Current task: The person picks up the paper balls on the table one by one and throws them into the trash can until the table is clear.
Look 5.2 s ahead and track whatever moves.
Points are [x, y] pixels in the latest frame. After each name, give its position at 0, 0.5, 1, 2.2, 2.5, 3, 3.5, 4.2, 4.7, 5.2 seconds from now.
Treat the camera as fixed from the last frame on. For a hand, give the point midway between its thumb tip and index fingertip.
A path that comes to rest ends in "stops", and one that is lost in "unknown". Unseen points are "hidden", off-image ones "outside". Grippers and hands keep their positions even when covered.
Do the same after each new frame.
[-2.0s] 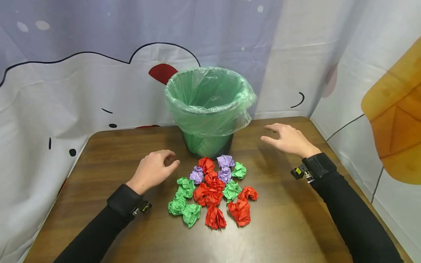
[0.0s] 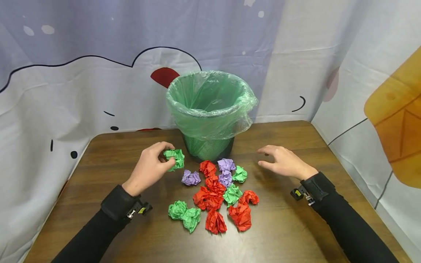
green crumpled paper ball: [175, 159] [166, 124] [174, 90] hidden hidden hidden hidden hidden hidden hidden
left hand: [172, 154] [161, 119] [168, 85] [173, 89] [163, 99] [158, 126] [164, 142] [171, 152] [172, 154] [172, 156]
right hand: [255, 157] [256, 157] [256, 158] [255, 160] [254, 160] [250, 161] [248, 162] [240, 166] [233, 171] [237, 170]

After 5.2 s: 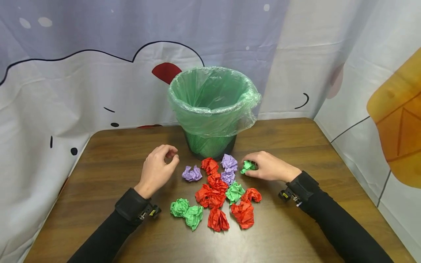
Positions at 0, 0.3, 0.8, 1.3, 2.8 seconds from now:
green crumpled paper ball: [248, 167] [253, 162] [262, 146] [274, 122] [235, 74]
left hand: [176, 154] [176, 155] [177, 156] [179, 157] [180, 161]
right hand: [240, 168] [245, 164] [255, 150] [266, 126] [228, 77]

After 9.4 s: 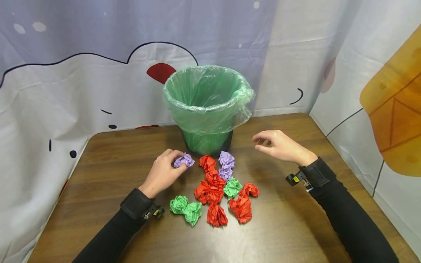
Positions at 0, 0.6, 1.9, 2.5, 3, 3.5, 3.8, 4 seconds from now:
purple crumpled paper ball: [184, 161] [174, 149] [159, 99] [163, 74] [168, 61] [174, 55] [177, 54] [180, 54]
left hand: [183, 160] [174, 147] [156, 98] [161, 75] [166, 62] [172, 55] [176, 54] [179, 54]

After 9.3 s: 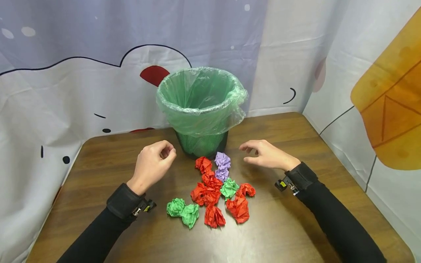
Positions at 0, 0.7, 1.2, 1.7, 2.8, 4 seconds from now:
purple crumpled paper ball: [222, 160] [222, 160] [223, 160] [229, 162] [251, 141] hidden
left hand: [172, 152] [173, 155] [172, 157] [172, 159] [171, 161] unknown
right hand: [239, 154] [225, 158] [221, 165] [224, 167] [246, 145] unknown

